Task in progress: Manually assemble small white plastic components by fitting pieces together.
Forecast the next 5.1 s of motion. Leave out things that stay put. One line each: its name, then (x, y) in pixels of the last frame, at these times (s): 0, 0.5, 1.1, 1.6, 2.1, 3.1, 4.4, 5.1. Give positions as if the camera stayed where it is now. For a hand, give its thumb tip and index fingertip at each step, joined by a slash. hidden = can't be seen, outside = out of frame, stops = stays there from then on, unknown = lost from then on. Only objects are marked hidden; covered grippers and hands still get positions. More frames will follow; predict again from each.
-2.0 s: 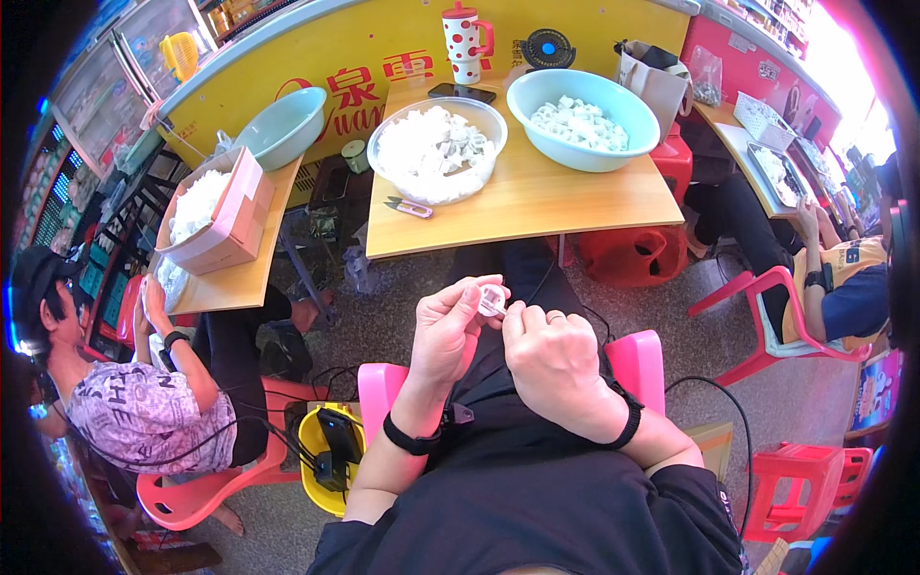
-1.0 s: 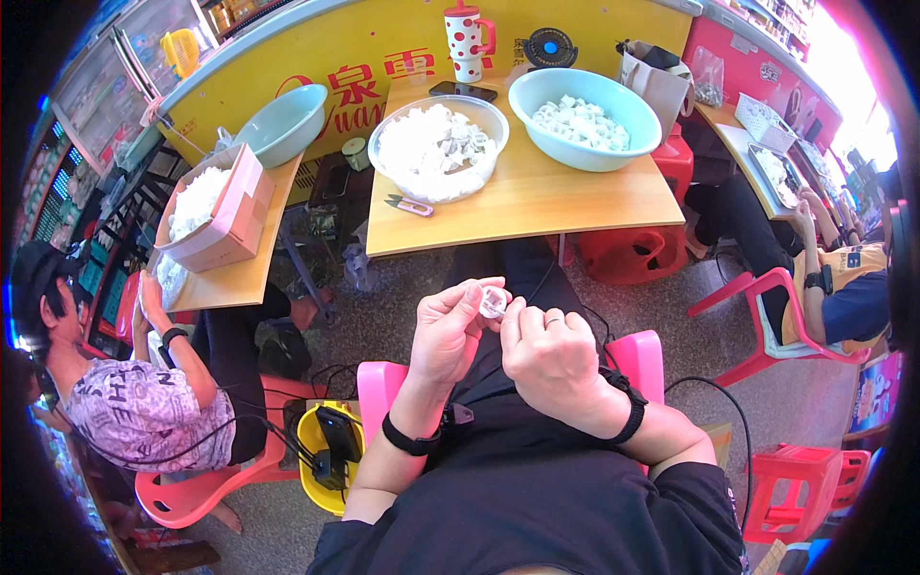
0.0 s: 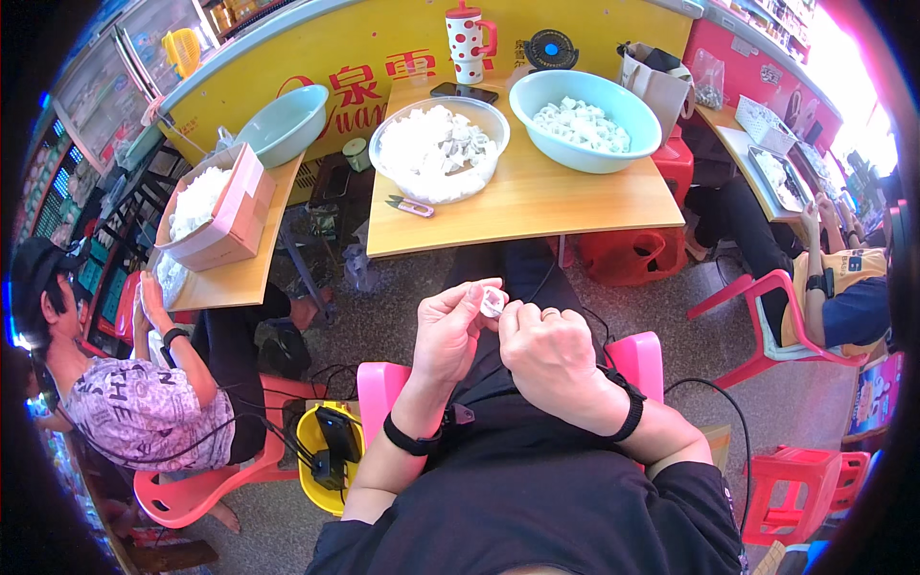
thin metal pick tool: hidden hidden (512, 300) (476, 207) (450, 145) (530, 232) (502, 274) (498, 268)
small white plastic component: (492, 302) (493, 300) (491, 295) (515, 261) hidden hidden hidden hidden
small white plastic component: hidden hidden hidden hidden hidden (488, 232) (483, 261) (479, 262)
left hand: (473, 287)/(497, 283) (472, 284)/(496, 282) (473, 278)/(494, 271) (488, 260)/(507, 249) (462, 249)/(479, 239) (494, 243)/(488, 218) (491, 275)/(483, 245) (487, 275)/(481, 245)
right hand: (521, 334)/(525, 323) (521, 334)/(528, 322) (534, 325)/(536, 313) (513, 271)/(515, 253) (452, 159)/(449, 151) (507, 233)/(497, 234) (520, 283)/(505, 268) (513, 281)/(501, 262)

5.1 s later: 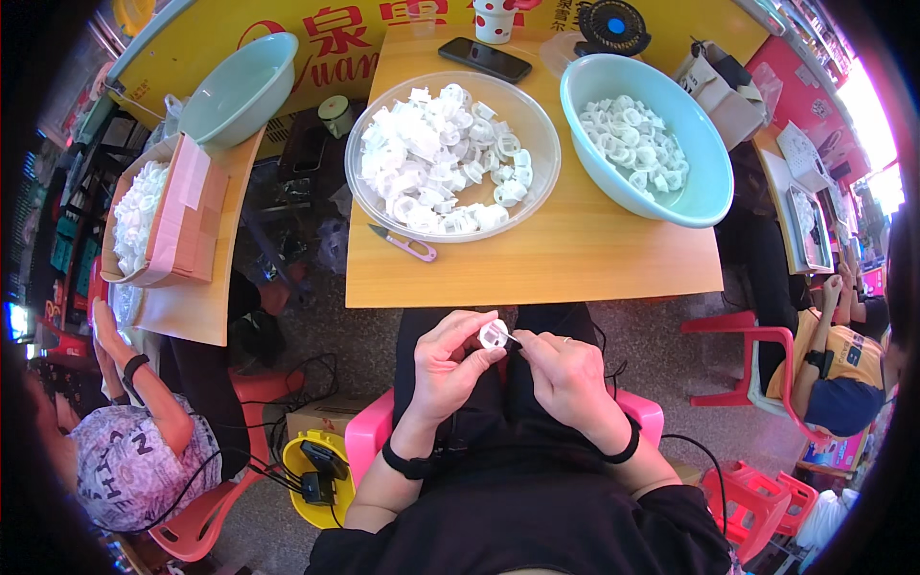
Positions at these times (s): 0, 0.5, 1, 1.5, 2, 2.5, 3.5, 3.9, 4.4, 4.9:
thin metal pick tool: (515, 341) (513, 342) (505, 341) (510, 344) (506, 347) (508, 341) (501, 350) stops
right hand: (530, 358)/(520, 336) (534, 365)/(525, 334) (528, 367)/(522, 333) (533, 370)/(528, 336) (533, 373)/(528, 338) (533, 369)/(529, 342) (508, 365)/(509, 360) (515, 373)/(513, 356) (517, 374)/(512, 341) (517, 375)/(514, 341)

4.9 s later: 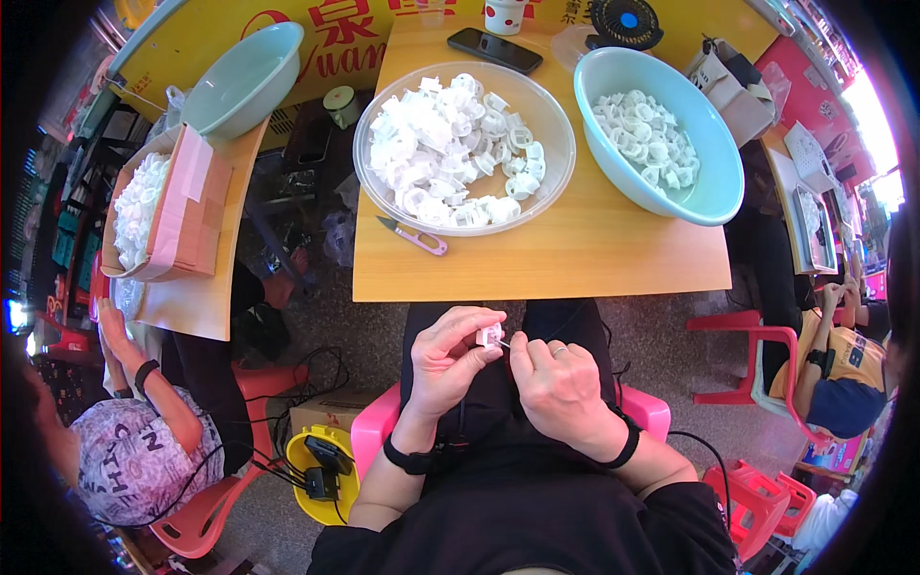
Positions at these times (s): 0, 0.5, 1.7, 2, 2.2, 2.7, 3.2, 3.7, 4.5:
thin metal pick tool: (506, 345) (507, 343) (500, 348) (510, 340) (508, 338) (508, 340) hidden hidden (451, 153)
small white plastic component: (489, 336) (488, 337) (485, 337) (489, 337) (488, 337) (491, 344) (493, 340) (602, 246) hidden
left hand: (501, 352)/(499, 317) (499, 352)/(500, 317) (494, 353)/(493, 319) (494, 351)/(499, 320) (492, 352)/(498, 319) (495, 357)/(505, 327) (490, 354)/(490, 307) (492, 351)/(500, 304) (482, 326)/(490, 291)
right hand: (527, 372)/(525, 337) (534, 367)/(529, 335) (535, 368)/(527, 335) (539, 360)/(534, 330) (537, 356)/(532, 330) (543, 356)/(544, 341) (516, 368)/(510, 328) (600, 260)/(609, 223) (466, 175)/(460, 168)

